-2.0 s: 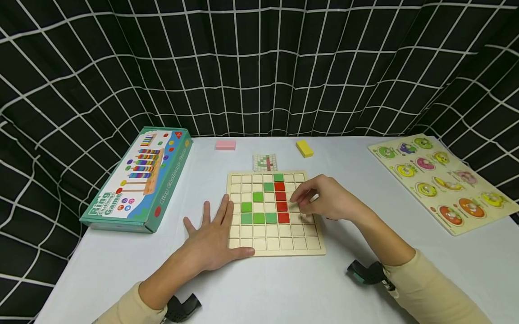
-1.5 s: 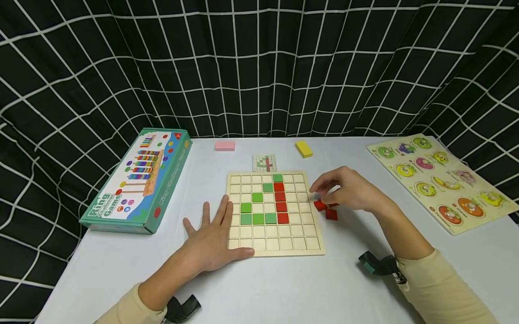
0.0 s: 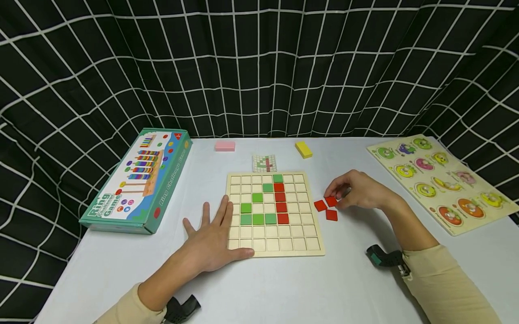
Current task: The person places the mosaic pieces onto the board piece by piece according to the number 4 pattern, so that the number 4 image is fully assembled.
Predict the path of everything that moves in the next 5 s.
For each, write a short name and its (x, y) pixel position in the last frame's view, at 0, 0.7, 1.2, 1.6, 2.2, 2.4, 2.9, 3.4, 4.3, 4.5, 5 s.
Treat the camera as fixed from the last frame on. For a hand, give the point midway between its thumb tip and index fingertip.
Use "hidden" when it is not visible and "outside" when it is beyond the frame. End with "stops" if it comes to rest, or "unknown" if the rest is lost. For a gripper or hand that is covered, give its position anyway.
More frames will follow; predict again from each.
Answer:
red square mosaic tile: (332, 201) (331, 198) (330, 196) (328, 196) (322, 197) (319, 198) (309, 203) (298, 212) (286, 229) stops
right hand: (337, 203) (338, 199) (336, 197) (333, 197) (327, 199) (324, 199) (313, 205) (304, 215) (295, 231) stops

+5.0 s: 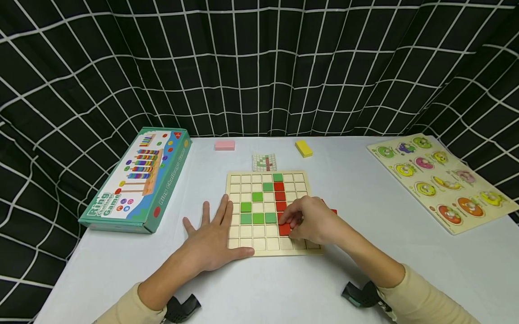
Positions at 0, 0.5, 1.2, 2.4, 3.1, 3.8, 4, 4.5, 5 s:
red square mosaic tile: (334, 212) (334, 212) hidden (332, 214) (333, 214) (308, 226) (299, 230) (289, 240) (287, 242)
right hand: (294, 231) (293, 230) (307, 210) (338, 216) (338, 217) (315, 227) (307, 233) (298, 241) (297, 244)

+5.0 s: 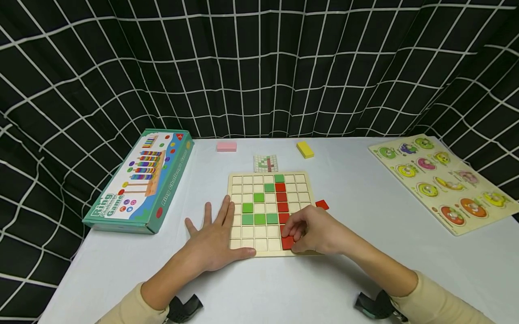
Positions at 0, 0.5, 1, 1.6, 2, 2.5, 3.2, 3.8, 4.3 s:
red square mosaic tile: (322, 205) (322, 205) (322, 205) (321, 205) (322, 206) (324, 205) (314, 207) (302, 216) (297, 218)
right hand: (298, 245) (298, 245) (305, 225) (325, 206) (328, 207) (330, 207) (319, 208) (308, 218) (305, 220)

